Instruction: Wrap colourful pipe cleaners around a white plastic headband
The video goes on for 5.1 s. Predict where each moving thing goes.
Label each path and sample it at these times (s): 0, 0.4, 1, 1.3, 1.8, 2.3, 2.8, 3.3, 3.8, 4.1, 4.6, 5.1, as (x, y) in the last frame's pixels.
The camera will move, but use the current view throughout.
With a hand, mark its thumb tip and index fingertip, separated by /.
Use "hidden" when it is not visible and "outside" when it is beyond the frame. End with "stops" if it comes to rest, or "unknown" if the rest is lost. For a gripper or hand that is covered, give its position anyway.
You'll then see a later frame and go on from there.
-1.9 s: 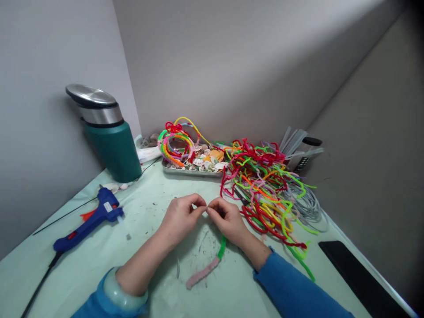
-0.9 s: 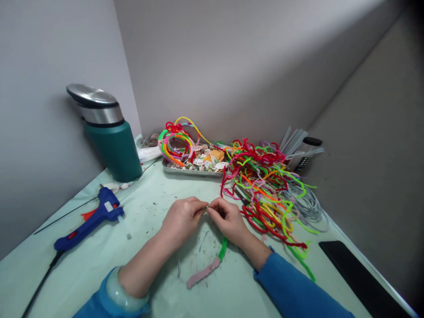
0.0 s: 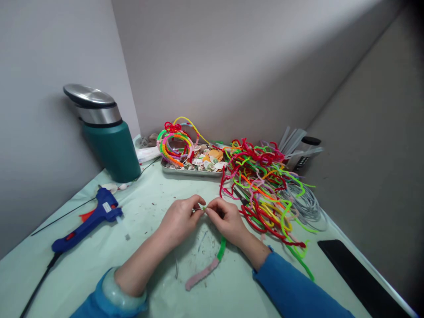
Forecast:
left hand: (201, 210)/(206, 207) (202, 209)/(208, 209) (202, 209)/(206, 214) (202, 209)/(206, 215) (203, 209)/(204, 217) (201, 206)/(203, 207) (201, 208)/(202, 214) (202, 208)/(203, 214) (204, 208)/(205, 215) (202, 208)/(200, 218) (203, 208)/(199, 218) (204, 207)/(203, 209)

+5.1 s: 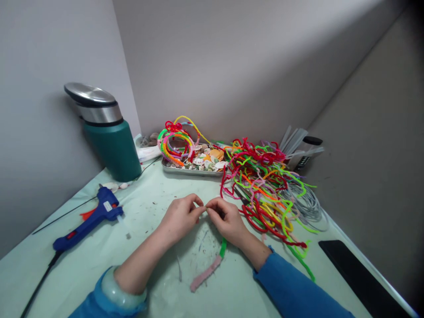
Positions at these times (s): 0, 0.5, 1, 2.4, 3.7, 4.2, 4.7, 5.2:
left hand: (205, 207)/(204, 209) (205, 208)/(201, 216) (205, 208)/(204, 218) (202, 204)/(199, 206) (202, 204)/(199, 210) (202, 204)/(199, 212) (202, 205)/(203, 210) (201, 204)/(201, 214)

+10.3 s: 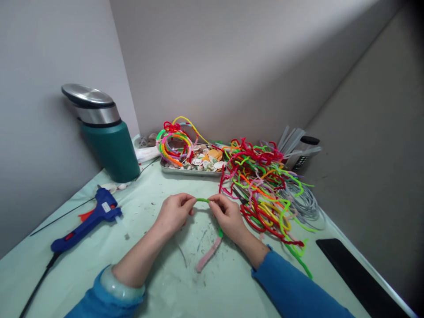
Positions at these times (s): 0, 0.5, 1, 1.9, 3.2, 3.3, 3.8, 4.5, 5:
headband partly wrapped in pink and green pipe cleaners: (203, 200) (204, 200) (206, 201) (207, 206) (206, 208) (207, 209) (210, 208) stops
lime green pipe cleaner: hidden hidden hidden (268, 163) (195, 173) (197, 176) (225, 186) (229, 192) (235, 194)
left hand: (197, 199)/(197, 206) (196, 199)/(194, 210) (196, 199)/(194, 209) (198, 203)/(198, 209) (198, 191)/(197, 199) (201, 194)/(198, 204) (209, 206)/(208, 219) (210, 212)/(209, 217) (209, 215)/(208, 221)
right hand: (211, 203)/(209, 204) (218, 198)/(213, 202) (239, 185)/(239, 180) (273, 165)/(270, 167) (202, 201)/(201, 208) (205, 197)/(203, 198) (222, 183)/(216, 190) (251, 172)/(243, 179) (264, 171)/(261, 177)

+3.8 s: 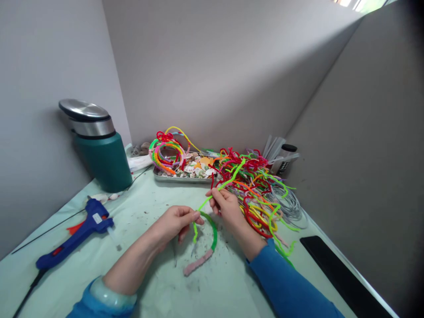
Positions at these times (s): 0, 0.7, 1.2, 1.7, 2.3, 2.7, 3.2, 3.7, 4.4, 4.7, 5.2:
lime green pipe cleaner: (216, 192) (219, 198) (225, 199) (222, 190) (230, 189) (234, 189) (233, 183) (234, 187) (207, 202) (184, 248) (170, 253)
left hand: (201, 211)/(201, 224) (202, 217)/(202, 222) (202, 220)/(201, 226) (199, 212)/(199, 216) (197, 207)/(196, 214) (197, 215)/(195, 226) (203, 219)/(203, 232) (202, 217)/(202, 221) (199, 207)/(196, 220) (191, 197)/(194, 199) (199, 208)/(200, 219)
right hand: (213, 189)/(208, 196) (239, 178)/(233, 185) (250, 177)/(249, 182) (214, 190)/(207, 190) (211, 193)/(206, 199) (211, 193)/(204, 199) (213, 190)/(209, 198) (209, 194)/(204, 200) (205, 197)/(202, 209) (180, 246)/(183, 264) (201, 204)/(201, 206)

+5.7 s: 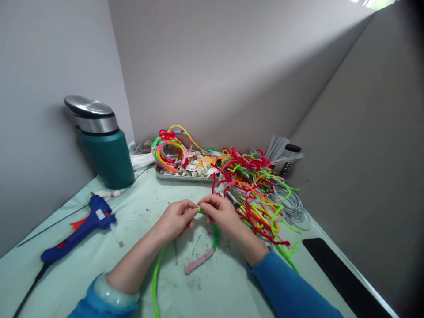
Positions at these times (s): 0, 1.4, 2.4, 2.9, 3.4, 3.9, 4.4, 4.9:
lime green pipe cleaner: (159, 261) (159, 264) (150, 287) (156, 270) (146, 308) (141, 310) (135, 313) (198, 209)
right hand: (201, 205)/(199, 207) (204, 207)/(197, 209) (205, 203)/(206, 208) (205, 209)/(200, 210) (204, 205)/(205, 214) (202, 210)/(197, 210) (203, 212)/(204, 215) (204, 207)/(203, 211)

